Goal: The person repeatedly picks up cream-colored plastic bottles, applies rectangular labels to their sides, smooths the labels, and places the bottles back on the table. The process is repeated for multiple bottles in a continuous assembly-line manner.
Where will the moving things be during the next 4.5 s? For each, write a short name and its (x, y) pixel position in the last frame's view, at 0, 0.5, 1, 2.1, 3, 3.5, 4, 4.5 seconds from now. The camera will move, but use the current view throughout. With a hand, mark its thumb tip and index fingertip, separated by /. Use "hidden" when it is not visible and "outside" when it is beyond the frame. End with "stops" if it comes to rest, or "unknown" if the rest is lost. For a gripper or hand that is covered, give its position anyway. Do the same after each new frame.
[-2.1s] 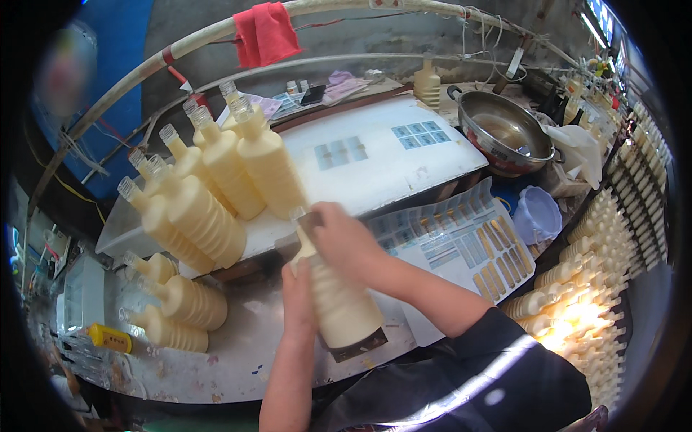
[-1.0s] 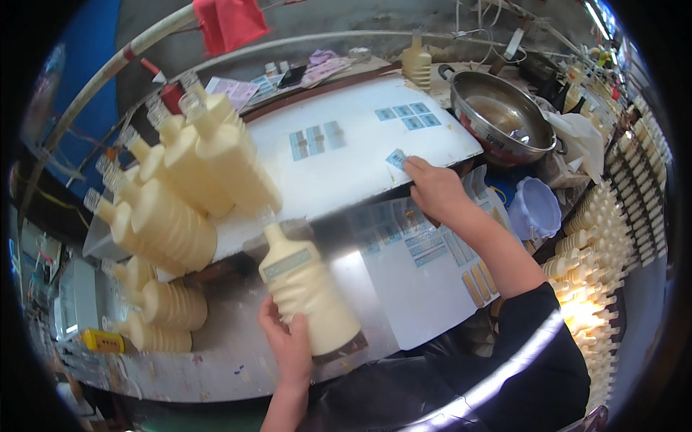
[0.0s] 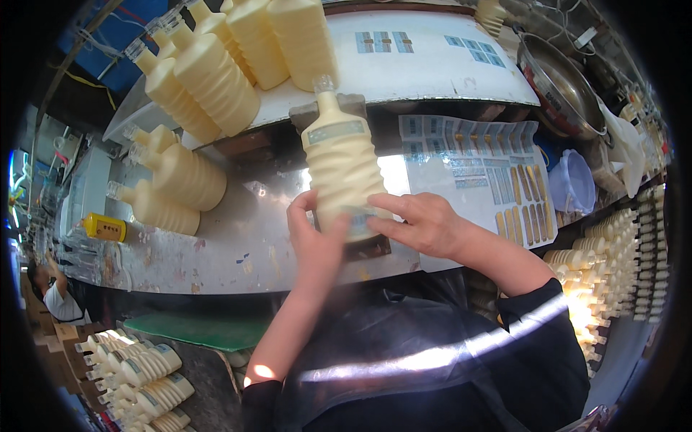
flat brown scraper: (436, 204) (394, 248) (400, 252) (397, 259) stops
left hand: (337, 215)/(316, 194) (346, 223)/(314, 194) (337, 216)/(308, 192) (349, 218)/(310, 192) (344, 228)/(314, 199) (345, 223)/(315, 198) unknown
right hand: (393, 228)/(383, 223) (370, 196)/(382, 172) (370, 206)/(380, 179) (364, 218)/(378, 178) (368, 223)/(381, 174) (364, 220)/(380, 175) stops

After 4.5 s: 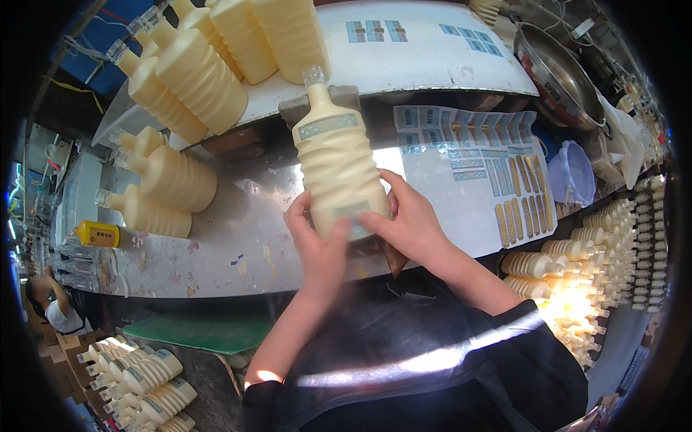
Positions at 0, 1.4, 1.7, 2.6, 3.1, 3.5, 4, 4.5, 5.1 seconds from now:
cream ribbed plastic bottle: (339, 170) (338, 168) (337, 168) (337, 167) (340, 165) (339, 167) (339, 165) (341, 166) (324, 190)
flat brown scraper: (395, 258) (405, 246) (365, 203) (375, 206) (346, 215) (386, 201) (381, 202) (343, 201) (344, 140)
blue barcode label: (353, 219) (354, 219) (350, 223) (359, 225) (358, 221) (357, 217) (355, 219) (351, 229) (368, 244)
left hand: (344, 219)/(309, 194) (356, 227)/(307, 194) (356, 228)/(306, 193) (334, 207)/(302, 185) (304, 207)/(308, 191) (300, 207)/(310, 191) (325, 210)/(304, 189) (283, 135)/(301, 124) (289, 121)/(300, 121)
right hand: (360, 216)/(377, 169) (381, 201)/(383, 166) (375, 205)/(371, 184) (387, 207)/(388, 183) (348, 258)/(339, 247) (376, 210)/(381, 193) (385, 201)/(393, 180) (356, 225)/(341, 210) (355, 150)/(349, 120)

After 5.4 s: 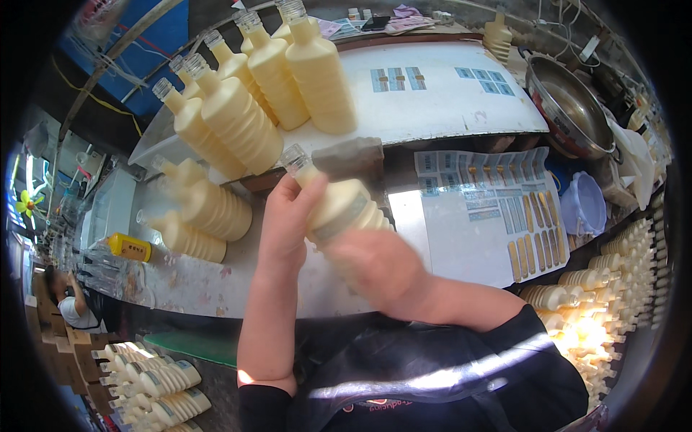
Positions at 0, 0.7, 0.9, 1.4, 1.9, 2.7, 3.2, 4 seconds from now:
cream ribbed plastic bottle: (348, 225) (339, 307) (281, 360) outside (194, 431) hidden hidden hidden
cream ribbed plastic bottle: (214, 210) (214, 210) (214, 210) (214, 210) (214, 210) (214, 210) (221, 215) (356, 214)
flat brown scraper: (380, 188) (405, 187) (374, 185) (306, 176) (330, 161) (342, 215) (393, 256) (398, 264)
blue barcode label: (371, 273) (322, 252) (243, 316) outside (205, 419) hidden hidden hidden
left hand: (320, 175)/(324, 174) (371, 367)/(363, 368) (335, 397)/(316, 400) outside outside (161, 360)/(139, 363) (203, 185)/(190, 188) (348, 219)/(322, 190)
right hand: (355, 252)/(346, 226) (409, 176)/(404, 151) (377, 174)/(368, 147) (307, 170)/(293, 148) (330, 156)/(318, 140) (343, 210)/(332, 190) (397, 247)/(386, 234) (374, 217)/(374, 204)

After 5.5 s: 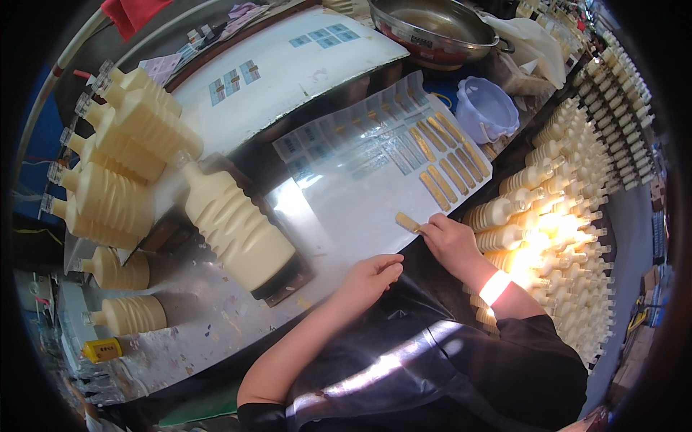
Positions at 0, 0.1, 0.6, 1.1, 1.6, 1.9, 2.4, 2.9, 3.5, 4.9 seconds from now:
flat brown scraper: hidden hidden (394, 269) (272, 221) (270, 223) (265, 224) (264, 224) (265, 223) (264, 225) (270, 213)
gold strip label: (408, 222) (403, 227) (330, 247) (177, 207) (184, 190) (188, 186) (191, 184) (191, 184) (197, 183) (194, 192)
left hand: (399, 266)/(401, 262) (400, 258)/(403, 258) (342, 251)/(347, 252) (203, 214)/(205, 221) (201, 207)/(201, 216) (201, 209)/(199, 216) (202, 209)/(199, 218) (200, 210)/(196, 216) (210, 207)/(198, 205) (210, 202)/(197, 200)
right hand: (427, 238)/(423, 228) (421, 245)/(419, 238) (352, 242)/(345, 216) (228, 190)/(240, 193) (231, 186)/(242, 189) (227, 187)/(240, 191) (227, 186)/(239, 190) (228, 186)/(239, 190) (228, 186)/(238, 190) (220, 184)/(236, 181)

